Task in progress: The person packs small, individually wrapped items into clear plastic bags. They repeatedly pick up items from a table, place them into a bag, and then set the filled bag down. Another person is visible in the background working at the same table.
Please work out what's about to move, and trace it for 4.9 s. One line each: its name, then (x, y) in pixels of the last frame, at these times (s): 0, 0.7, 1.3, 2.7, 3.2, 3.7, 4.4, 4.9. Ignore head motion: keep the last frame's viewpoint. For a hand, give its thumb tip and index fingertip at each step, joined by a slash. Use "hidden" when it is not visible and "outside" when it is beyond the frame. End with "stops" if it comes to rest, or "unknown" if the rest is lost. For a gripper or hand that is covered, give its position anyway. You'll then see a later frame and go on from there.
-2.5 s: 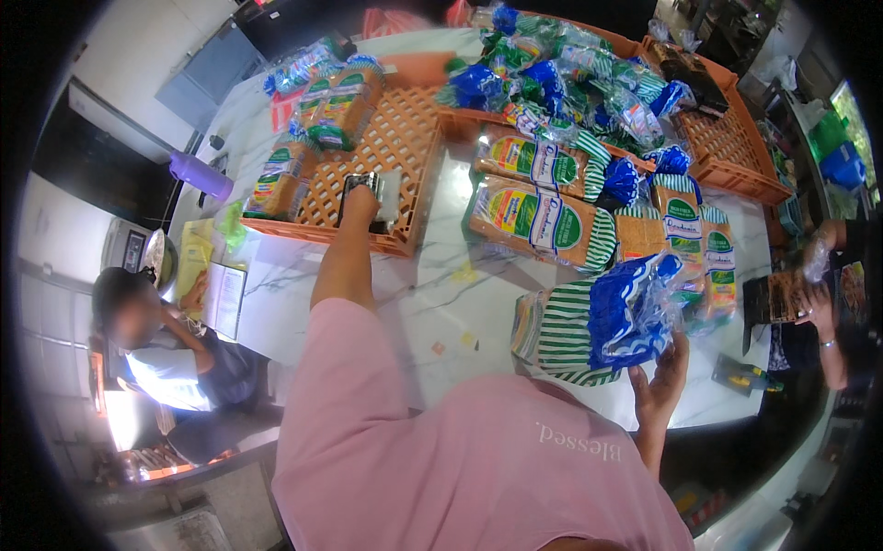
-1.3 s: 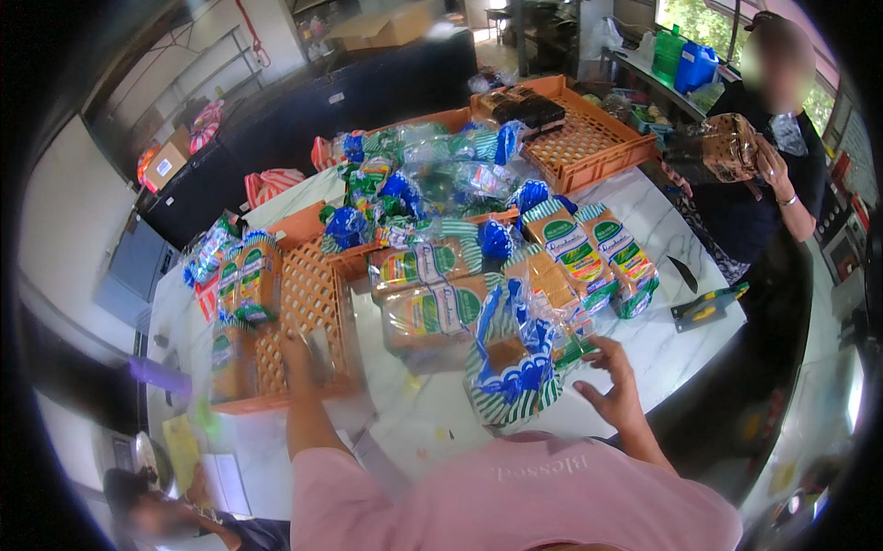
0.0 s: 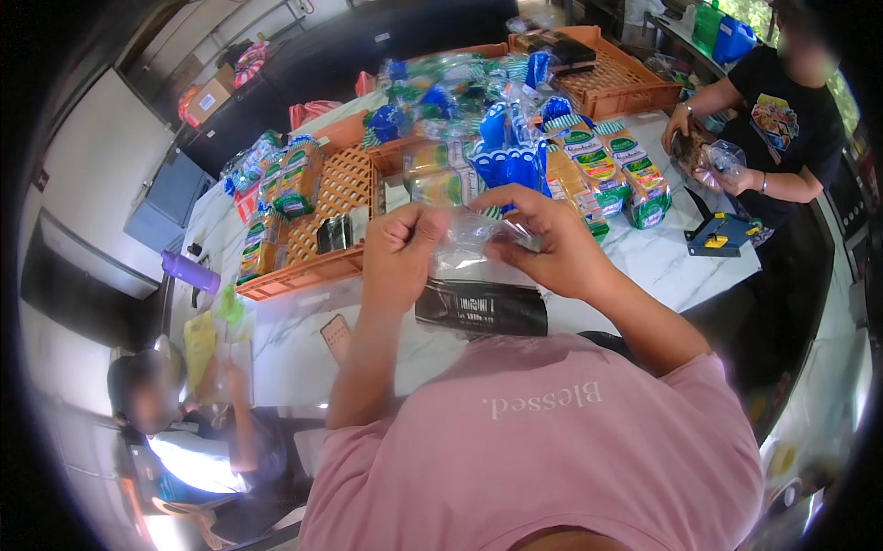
black and clear plastic bag: (480, 287) (529, 294) (528, 289) (556, 283) (553, 318) (495, 301) (470, 292) (449, 287)
left hand: (444, 216)/(444, 221) (507, 253)/(494, 258) (498, 228)/(493, 246) (489, 250)/(472, 242) (517, 310)/(513, 298) (374, 316)/(415, 277) (385, 252)/(421, 228) (357, 241)/(391, 218)
right hand: (486, 247)/(475, 210) (535, 238)/(546, 237) (532, 253)/(533, 230) (569, 266)/(584, 249) (544, 323)/(542, 299) (569, 319)/(559, 305) (531, 304)/(522, 314) (511, 319)/(475, 319)

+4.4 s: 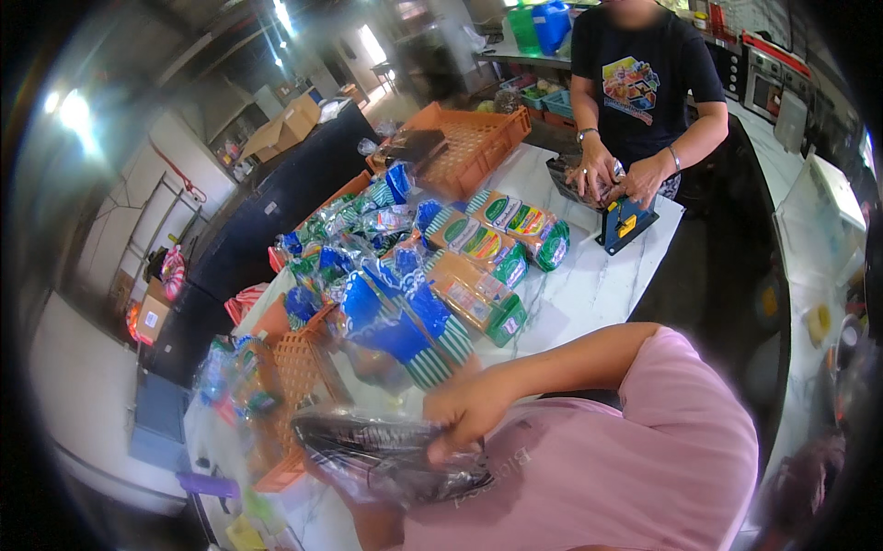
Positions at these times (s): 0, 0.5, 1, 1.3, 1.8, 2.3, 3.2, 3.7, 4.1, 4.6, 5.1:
black and clear plastic bag: (386, 455) (371, 457) (363, 438) (354, 423) (359, 421) (388, 425) (480, 457) (480, 478) (450, 377) (446, 372) (484, 378)
left hand: (317, 453)/(333, 422) (296, 452)/(311, 423) (347, 447)/(364, 425) (326, 443)/(342, 423) (312, 443)/(329, 423) (359, 443)/(373, 429) (389, 453)/(405, 449) (407, 469)/(408, 455) (380, 366)/(364, 338) (380, 373)/(374, 345) (410, 392)/(414, 391)
right hand: (425, 447)/(436, 448) (412, 467)/(402, 470) (391, 366)/(340, 391) (387, 369)/(355, 374) (416, 355)/(359, 380) (415, 342)/(365, 377) (477, 334)/(456, 398) (494, 384)/(492, 388) (436, 323)/(433, 315) (430, 333)/(413, 330) (467, 334)/(468, 334)

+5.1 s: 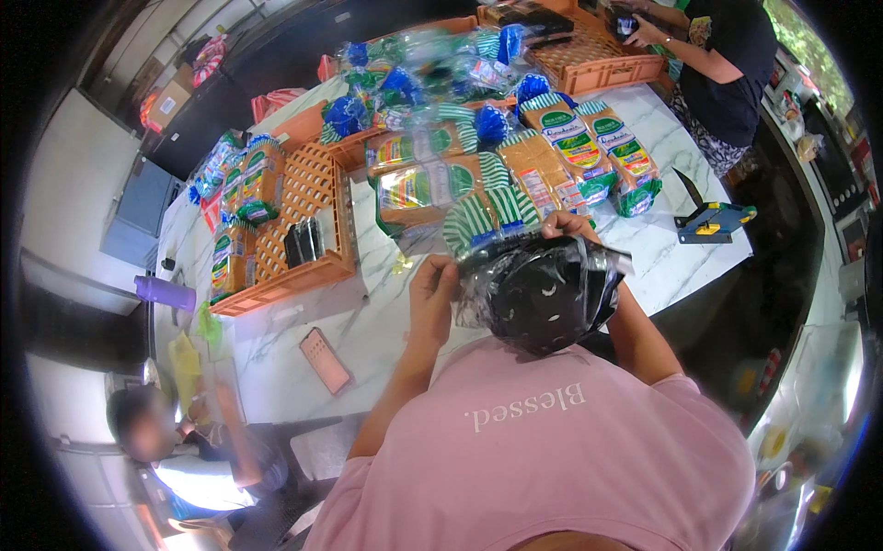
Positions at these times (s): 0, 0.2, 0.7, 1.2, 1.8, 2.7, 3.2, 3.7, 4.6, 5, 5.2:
black and clear plastic bag: (538, 292) (526, 274) (500, 203) (477, 233) (482, 229) (470, 246) (462, 250) (485, 241) (469, 249) (485, 254) (480, 283)
blue and green striped bread bag: (490, 220) (490, 220) (490, 220) hidden hidden hidden hidden hidden hidden (494, 323) (506, 317)
left hand: (451, 267)/(455, 267) (437, 230)/(440, 233) (435, 223)/(448, 218) (442, 260)/(449, 245) (451, 282)/(455, 272) (467, 308)/(444, 269) (494, 305)/(487, 274) (496, 311)/(483, 269) (496, 301)/(492, 267) (462, 308)/(474, 298) (465, 349)/(475, 301)
right hand: (543, 236)/(544, 236) (524, 215)/(530, 210) (523, 195)/(512, 191) (542, 255)/(533, 263) (517, 253)/(509, 246) (516, 302)/(510, 247) (485, 289)/(485, 235) (519, 270)/(487, 249) (487, 296)/(475, 254) (501, 349)/(486, 295) (521, 320)/(505, 263)

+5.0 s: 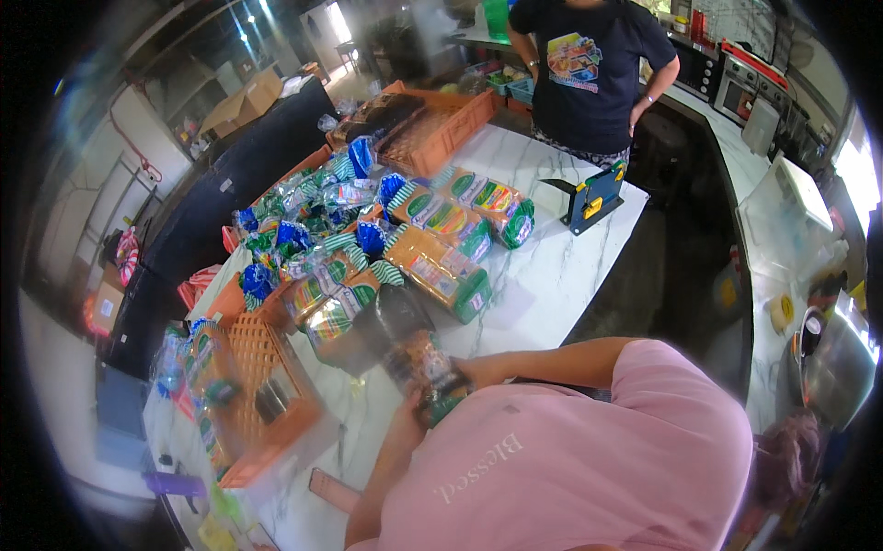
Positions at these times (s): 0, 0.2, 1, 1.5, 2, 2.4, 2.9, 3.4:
black and clear plastic bag: (411, 344) (413, 368) (366, 356) (386, 348) (369, 344) (392, 369) (395, 367) (403, 367)
blue and green striped bread bag: (439, 393) (432, 382) (371, 335) (388, 325) (361, 325) (388, 363) (393, 352) (386, 336)
left hand: (417, 395)/(427, 384) (427, 424)/(417, 384) (353, 348)/(346, 314) (381, 386)/(380, 375) (299, 357)/(309, 350) (319, 380)/(329, 365) (314, 377)/(326, 368) (328, 380)/(341, 372)
right hand: (461, 411)/(428, 376) (462, 380)/(426, 343) (410, 389)/(385, 375) (417, 388)/(401, 381) (439, 309)/(439, 298) (383, 356)/(377, 352) (401, 344)/(379, 339) (400, 335)/(377, 338)

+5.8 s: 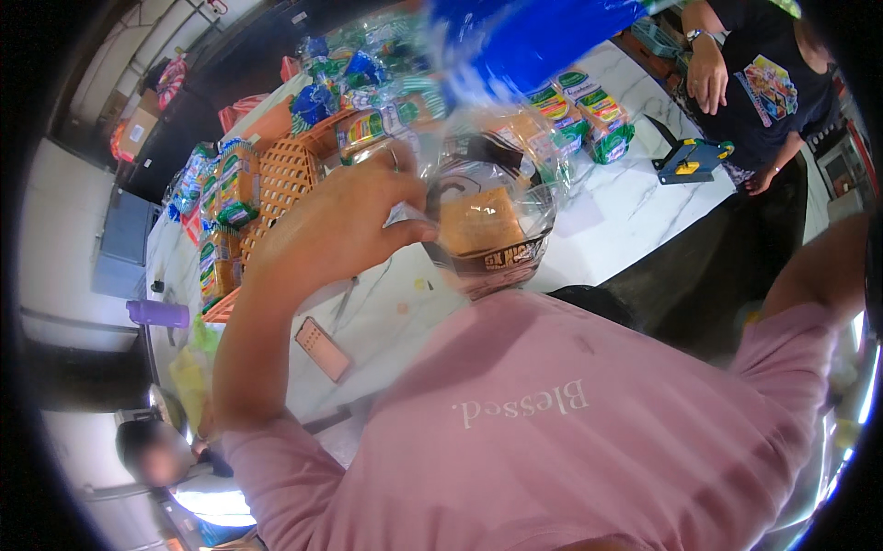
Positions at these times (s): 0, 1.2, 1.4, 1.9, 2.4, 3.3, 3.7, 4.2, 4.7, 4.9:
black and clear plastic bag: (490, 214) (646, 103) (653, 60) stops
blue and green striped bread bag: (531, 41) (731, 334) (736, 288) (488, 95) (422, 19) (443, 47) hidden hidden hidden hidden
wrapped loaf of bread: (218, 269) (218, 269) (218, 269) (218, 269) (218, 269) (218, 277) (225, 258) (242, 220) (280, 153) (404, 129)
left hand: (408, 236)/(415, 206) (645, 55)/(641, 44) (716, 180)/(708, 72) (444, 62)/(464, 52) (329, 214)/(324, 205) (230, 288)/(207, 299) (240, 256)/(227, 259) (224, 227)/(219, 229) (207, 190)/(202, 192) (328, 175)/(325, 170)
right hand: (822, 329)/(829, 252) (804, 366)/(810, 325) (860, 310)/(842, 289) (482, 154)/(502, 58) (431, 48)/(423, 28) (413, 88)/(422, 81) (438, 101)/(441, 93) (516, 106)/(518, 104) (423, 101)/(409, 60) (491, 55)/(442, 31)

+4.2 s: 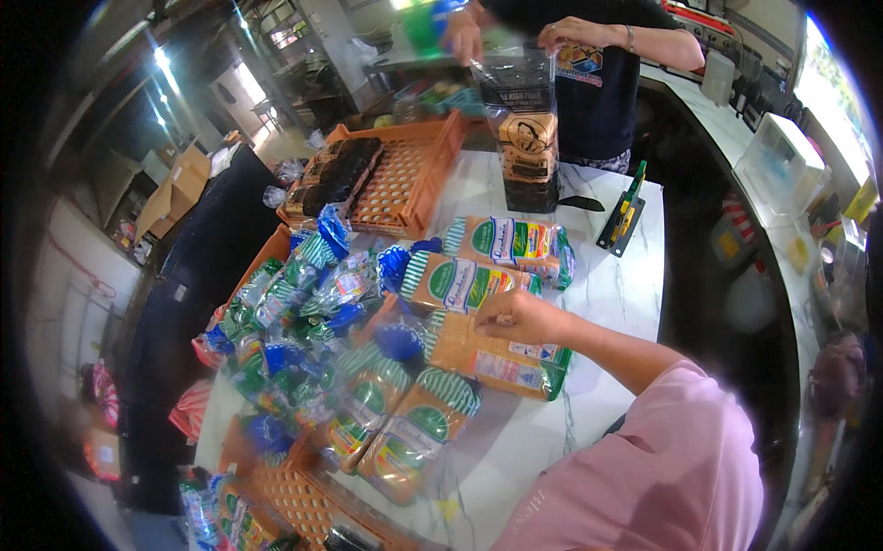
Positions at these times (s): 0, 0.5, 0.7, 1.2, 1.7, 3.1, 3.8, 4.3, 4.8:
wrapped loaf of bread: outside (318, 548) (459, 503) (511, 449) (547, 457) (550, 476) (554, 498) (549, 506) (545, 460)
left hand: outside outside (393, 549)/(385, 546) (460, 477)/(447, 470) (516, 456)/(492, 452) (497, 459)/(495, 462) (532, 452)/(514, 458) (442, 478)/(432, 474) (452, 447)/(433, 443)
right hand: (491, 331)/(489, 324) (461, 473)/(377, 403) (560, 441)/(417, 383) (486, 373)/(472, 380) (461, 392)/(430, 407) (517, 451)/(535, 430) (580, 470)/(576, 451) (575, 469)/(588, 448) (588, 437)/(559, 355)

